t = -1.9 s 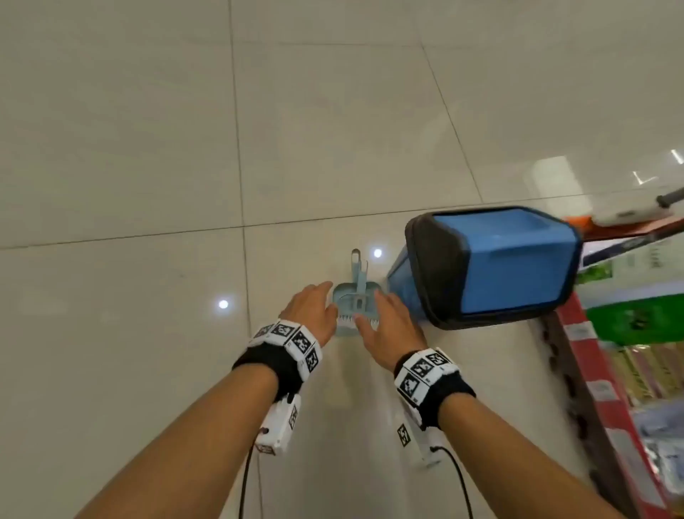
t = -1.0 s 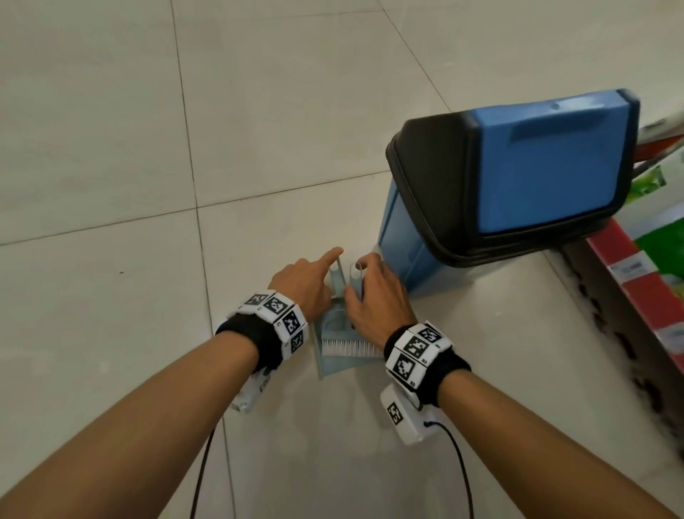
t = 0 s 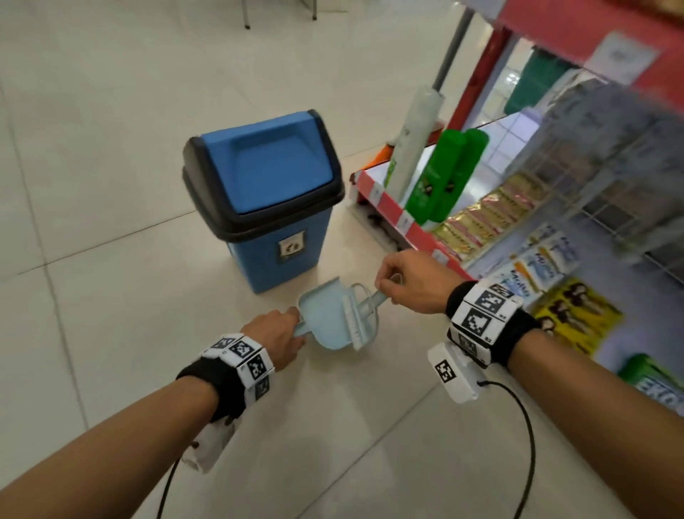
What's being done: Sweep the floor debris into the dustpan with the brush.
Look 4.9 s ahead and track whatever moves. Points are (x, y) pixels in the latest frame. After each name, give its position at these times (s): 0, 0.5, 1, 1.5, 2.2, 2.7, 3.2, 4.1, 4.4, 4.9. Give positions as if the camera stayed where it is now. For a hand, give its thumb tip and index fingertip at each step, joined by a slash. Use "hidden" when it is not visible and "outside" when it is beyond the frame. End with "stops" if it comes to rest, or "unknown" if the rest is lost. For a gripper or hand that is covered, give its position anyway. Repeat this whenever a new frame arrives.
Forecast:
light blue dustpan: (329, 315) (371, 279) (351, 264) (342, 271) (345, 263) (339, 264) (342, 270) (347, 275) (352, 279) (344, 293)
small light blue hand brush: (361, 312) (400, 259) (376, 227) (351, 203) (360, 207) (370, 223) (356, 208) (374, 230) (379, 232) (373, 261)
pile of dark brown debris: hidden hidden hidden hidden hidden hidden hidden hidden (382, 242) (394, 251)
left hand: (305, 337)/(295, 323) (349, 305)/(338, 296) (331, 290)/(326, 280) (327, 308)/(322, 298) (334, 295)/(332, 292) (326, 296)/(323, 292) (329, 301)/(328, 299) (332, 302)/(329, 302) (337, 305)/(332, 308) (327, 316)/(319, 315)
right hand: (378, 280)/(378, 286) (421, 264)/(420, 271) (393, 243)/(388, 238) (353, 218)/(349, 219) (374, 232)/(371, 213) (383, 249)/(382, 251) (368, 225)/(368, 219) (387, 250)/(383, 254) (396, 249)/(391, 248) (399, 278)/(386, 272)

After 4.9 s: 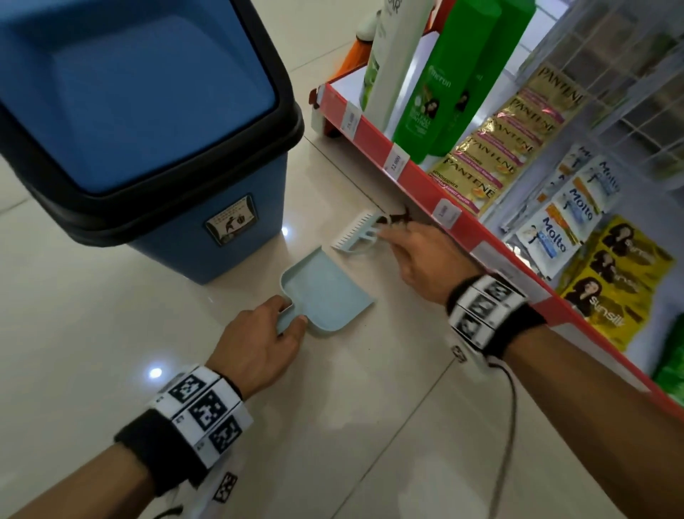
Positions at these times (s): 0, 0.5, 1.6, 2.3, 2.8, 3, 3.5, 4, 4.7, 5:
light blue dustpan: (323, 291) (335, 293) (353, 287) (352, 291) (332, 303) (352, 302) (388, 304) (385, 318) (377, 351) (376, 349)
small light blue hand brush: (361, 232) (350, 212) (404, 233) (403, 233) (440, 283) (421, 245) (468, 283) (433, 262) (445, 300) (476, 307)
pile of dark brown debris: (395, 219) hidden (426, 248) (453, 266) (453, 266) (451, 273) (447, 283) (445, 282) (472, 316) (492, 333)
left hand: (303, 310)/(293, 305) (315, 312)/(306, 309) (333, 303)/(322, 304) (334, 309)/(320, 309) (313, 325)/(300, 329) (331, 323)/(320, 328) (367, 321)/(352, 322) (360, 328)/(340, 344) (353, 364)/(331, 383) (351, 362)/(332, 381)
right hand: (395, 242)/(377, 234) (377, 228)/(366, 224) (429, 243)/(426, 245) (432, 233)/(420, 237) (471, 288)/(459, 287) (446, 256)/(438, 259) (489, 303)/(494, 316) (454, 272)/(455, 273) (478, 311)/(462, 300) (520, 324)/(501, 310)

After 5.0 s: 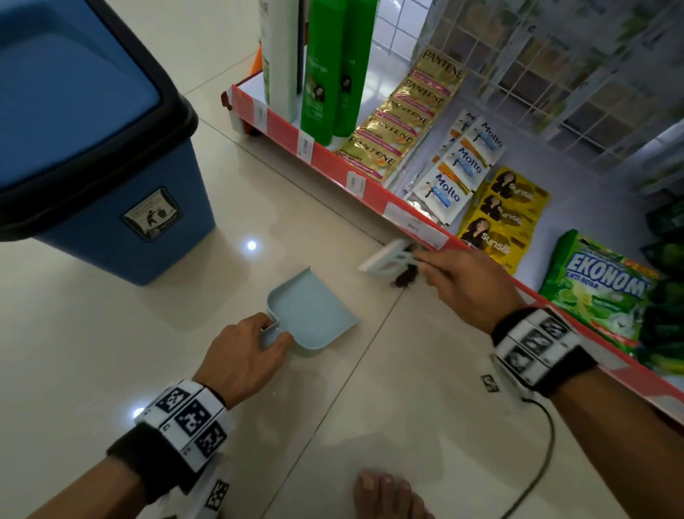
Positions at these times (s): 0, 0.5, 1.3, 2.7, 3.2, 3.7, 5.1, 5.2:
light blue dustpan: (308, 310) (314, 304) (289, 273) (267, 250) (276, 253) (275, 266) (324, 300) (328, 301)
small light blue hand brush: (389, 259) (413, 267) (383, 249) (248, 169) (359, 221) (309, 192) (368, 244) (396, 267)
left hand: (287, 326)/(271, 344) (293, 321)/(274, 339) (275, 289)/(264, 304) (257, 265)/(250, 283) (261, 271)/(253, 286) (259, 283)/(248, 301) (306, 317)/(291, 329) (309, 318)/(294, 332)
right hand: (424, 264)/(410, 258) (433, 282)/(436, 284) (403, 254)/(402, 260) (272, 168)/(266, 172) (367, 248)/(374, 255) (330, 209)/(328, 213) (395, 252)/(382, 243) (426, 276)/(409, 266)

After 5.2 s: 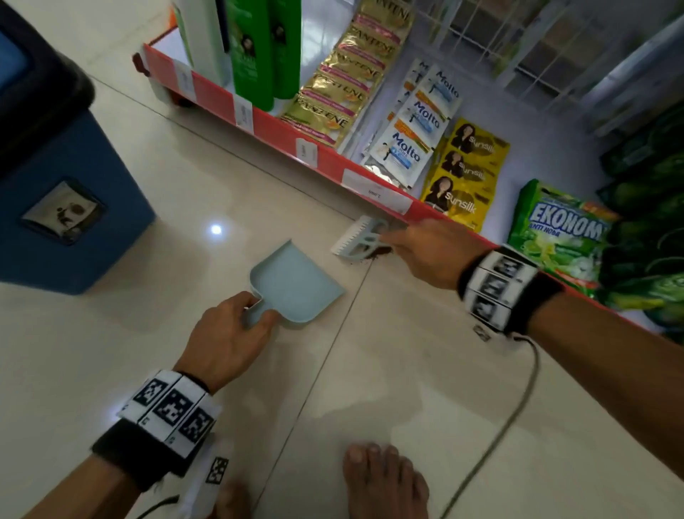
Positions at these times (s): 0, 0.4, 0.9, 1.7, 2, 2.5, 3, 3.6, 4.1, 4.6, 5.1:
light blue dustpan: (293, 284) (309, 274) (273, 317) (344, 314) (358, 305) (375, 306) (369, 309) (352, 328) (364, 326) (432, 324) (447, 337)
small light blue hand brush: (361, 239) (350, 227) (407, 270) (412, 258) (397, 231) (435, 251) (460, 293) (469, 299) (445, 298) (497, 283) (543, 308)
pile of dark brown debris: (378, 251) (391, 262) (417, 243) (471, 296) (471, 296) (471, 296) (464, 304) (472, 305) (448, 301) (457, 296) (457, 296)
left hand: (275, 305)/(260, 322) (292, 295)/(277, 311) (252, 339)/(232, 363) (324, 338)/(301, 355) (335, 329)/(314, 344) (352, 327)/(331, 343) (348, 331)/(329, 347) (328, 343)/(303, 366) (336, 339)/(309, 360) (407, 338)/(385, 351) (420, 351)/(403, 362)
right hand: (394, 244)/(375, 236) (385, 224)/(371, 223) (443, 266)/(422, 258) (446, 272)/(429, 256) (432, 256)/(421, 243) (469, 268)/(459, 256) (496, 301)/(479, 297) (504, 304)/(488, 296) (476, 309)/(460, 301) (518, 304)/(515, 286) (556, 328)/(553, 312)

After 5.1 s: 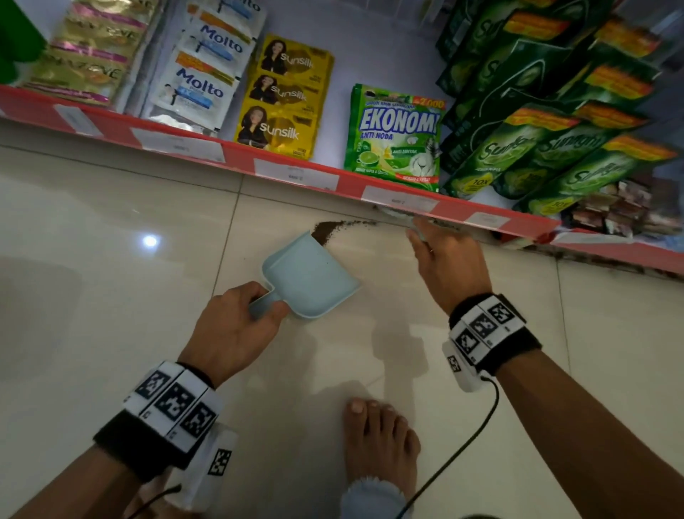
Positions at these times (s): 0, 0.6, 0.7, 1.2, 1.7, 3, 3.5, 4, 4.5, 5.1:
light blue dustpan: (306, 277) (346, 282) (346, 285) (358, 283) (344, 283) (313, 282) (303, 281) (291, 276) (269, 276) (269, 282)
small light blue hand brush: (399, 217) (407, 231) (458, 238) (424, 238) (384, 262) (359, 250) (384, 236) (420, 230) (338, 225) (316, 215)
pile of dark brown debris: (326, 229) (326, 229) (326, 229) (326, 229) (326, 229) (328, 231) (335, 240) (330, 242) (319, 241) (319, 241)
left hand: (283, 300)/(263, 317) (324, 302)/(308, 312) (325, 303)/(308, 315) (338, 302)/(321, 313) (323, 304)/(305, 317) (291, 306)/(274, 322) (282, 305)/(262, 324) (271, 300)/(252, 319) (250, 300)/(231, 321) (248, 308)/(229, 329)
right hand: (411, 233)/(412, 218) (421, 256)/(419, 239) (456, 245)/(453, 234) (434, 249)/(436, 247) (401, 264)/(407, 275) (372, 262)/(371, 259) (389, 254)/(392, 255) (421, 235)/(428, 238) (363, 244)/(360, 229) (357, 244)/(330, 226)

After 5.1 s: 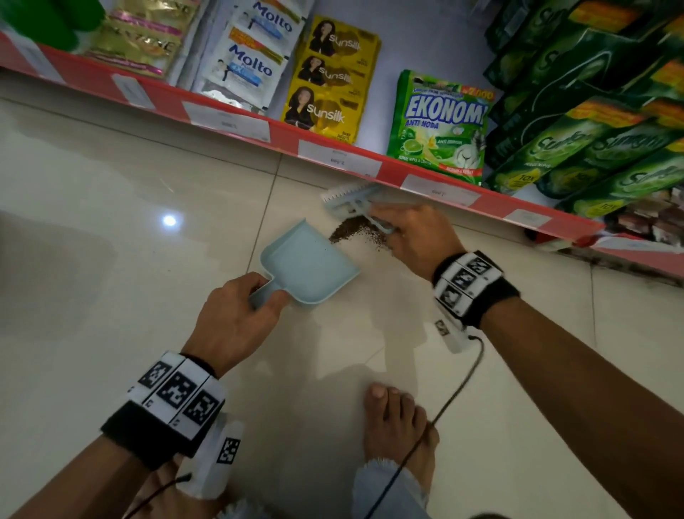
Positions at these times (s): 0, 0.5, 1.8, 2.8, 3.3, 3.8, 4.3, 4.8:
light blue dustpan: (306, 264) (290, 273) (312, 270) (323, 281) (319, 282) (312, 283) (297, 285) (271, 297)
small light blue hand brush: (355, 201) (339, 196) (400, 205) (401, 237) (382, 243) (414, 213) (396, 206) (344, 233)
pile of dark brown debris: (356, 228) (346, 229) (381, 234) (376, 244) (370, 244) (360, 247) (360, 247) (352, 251)
left hand: (284, 287)/(264, 306) (268, 298)/(243, 320) (290, 296)/(270, 314) (299, 305)/(283, 318) (296, 306)/(278, 321) (287, 307)/(269, 322) (274, 311)/(254, 329) (245, 326)/(226, 346)
right hand: (393, 233)/(368, 213) (366, 216)/(344, 205) (442, 219)/(426, 209) (413, 235)/(419, 255) (389, 255)/(396, 275) (422, 219)/(431, 234) (413, 215)/(416, 223) (365, 241)/(357, 235)

